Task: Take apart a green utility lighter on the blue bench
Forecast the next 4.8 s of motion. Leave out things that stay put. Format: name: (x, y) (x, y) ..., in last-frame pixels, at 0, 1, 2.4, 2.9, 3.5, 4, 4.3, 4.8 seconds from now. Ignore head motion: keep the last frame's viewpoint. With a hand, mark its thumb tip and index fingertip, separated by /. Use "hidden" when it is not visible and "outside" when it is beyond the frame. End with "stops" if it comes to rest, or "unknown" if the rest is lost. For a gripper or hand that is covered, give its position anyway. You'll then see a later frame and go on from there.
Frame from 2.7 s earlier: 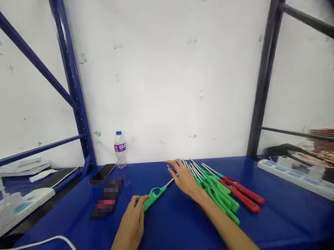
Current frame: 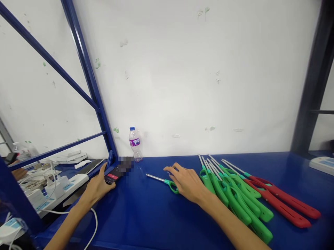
green utility lighter: (174, 186) (174, 186) (174, 186) (167, 188) (157, 190) (162, 195) (161, 195) (159, 196)
black smartphone with lit screen: (117, 172) (121, 168) (99, 188) stops
left hand: (112, 182)/(106, 165) (120, 172)/(110, 163) (125, 185)/(126, 173) (157, 197)/(162, 187) (149, 199)/(151, 186) (153, 202)/(156, 193) stops
right hand: (173, 175)/(165, 170) (175, 175)/(166, 169) (177, 165)/(171, 159) (179, 162)/(174, 155) (174, 167)/(170, 161) (173, 167)/(170, 162) (173, 167)/(169, 163) (174, 165)/(171, 160)

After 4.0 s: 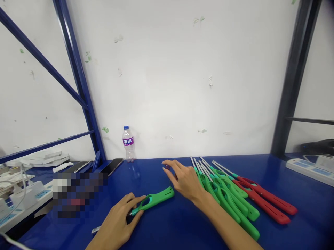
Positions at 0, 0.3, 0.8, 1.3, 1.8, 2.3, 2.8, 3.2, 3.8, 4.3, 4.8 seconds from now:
right hand: (166, 169)/(163, 164) (166, 170)/(162, 165) (167, 168)/(164, 162) (165, 165)/(167, 168) (167, 164)/(166, 166) (166, 164)/(167, 165) (166, 164)/(167, 166) (167, 163)/(166, 165) (169, 161)/(166, 162) stops

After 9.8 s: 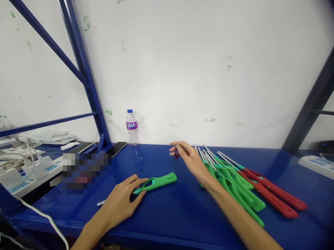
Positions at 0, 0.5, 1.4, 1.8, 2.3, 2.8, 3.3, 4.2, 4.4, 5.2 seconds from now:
small red-handled screwdriver: (176, 157) (186, 163) (181, 169) hidden hidden hidden hidden hidden hidden (169, 167)
right hand: (176, 145)/(171, 146) (180, 143)/(173, 145) (175, 174)/(175, 176) (174, 170)/(172, 173) (173, 165)/(172, 169) (171, 170)/(172, 170) (174, 171)/(174, 174) (170, 165)/(170, 169) (170, 165)/(171, 169) (168, 161)/(171, 171)

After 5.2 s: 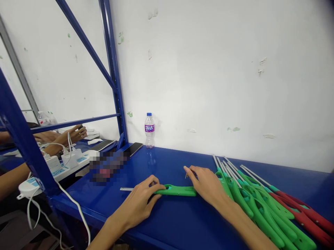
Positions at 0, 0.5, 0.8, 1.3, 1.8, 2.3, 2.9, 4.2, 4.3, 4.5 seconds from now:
green utility lighter: (174, 190) (171, 181) (171, 179) (169, 181) (166, 188) (172, 174) (173, 188) (172, 176) stops
small red-handled screwdriver: (187, 174) (194, 178) (192, 177) (191, 179) (193, 186) (199, 179) (203, 178) (207, 173) (208, 171) (203, 175)
left hand: (160, 193)/(168, 190) (157, 185)/(161, 169) (156, 187)/(162, 176) (157, 188)/(159, 192) (158, 196)/(155, 207) (154, 186)/(156, 174) (167, 203)/(156, 219) (164, 185)/(164, 214) (168, 190)/(170, 223) (159, 182)/(158, 196)
right hand: (187, 168)/(189, 179) (179, 178)/(183, 185) (177, 180)/(179, 176) (179, 177)/(179, 175) (188, 174)/(183, 180) (182, 175)/(183, 171) (185, 181)/(183, 178) (184, 170)/(186, 166) (186, 169)/(188, 165) (183, 173)/(184, 169)

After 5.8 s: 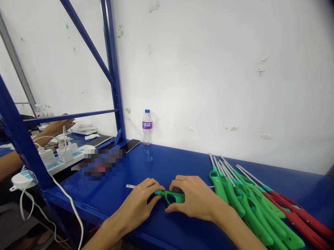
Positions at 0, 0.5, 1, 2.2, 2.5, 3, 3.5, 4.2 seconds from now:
green lighter casing half: hidden hidden hidden (176, 180) (183, 169) (183, 172) (182, 177) (181, 177)
left hand: (161, 195)/(168, 195) (162, 192)/(164, 193) (160, 192)/(161, 194) (161, 192)/(160, 194) (161, 192)/(163, 193) (159, 189)/(162, 191) (161, 192)/(168, 192) (161, 191)/(164, 192)
right hand: (165, 212)/(171, 194) (171, 197)/(173, 195) (169, 198)/(171, 195) (172, 184)/(172, 180) (178, 171)/(179, 166) (179, 174)/(180, 169) (178, 175)/(182, 180) (178, 196)/(179, 196)

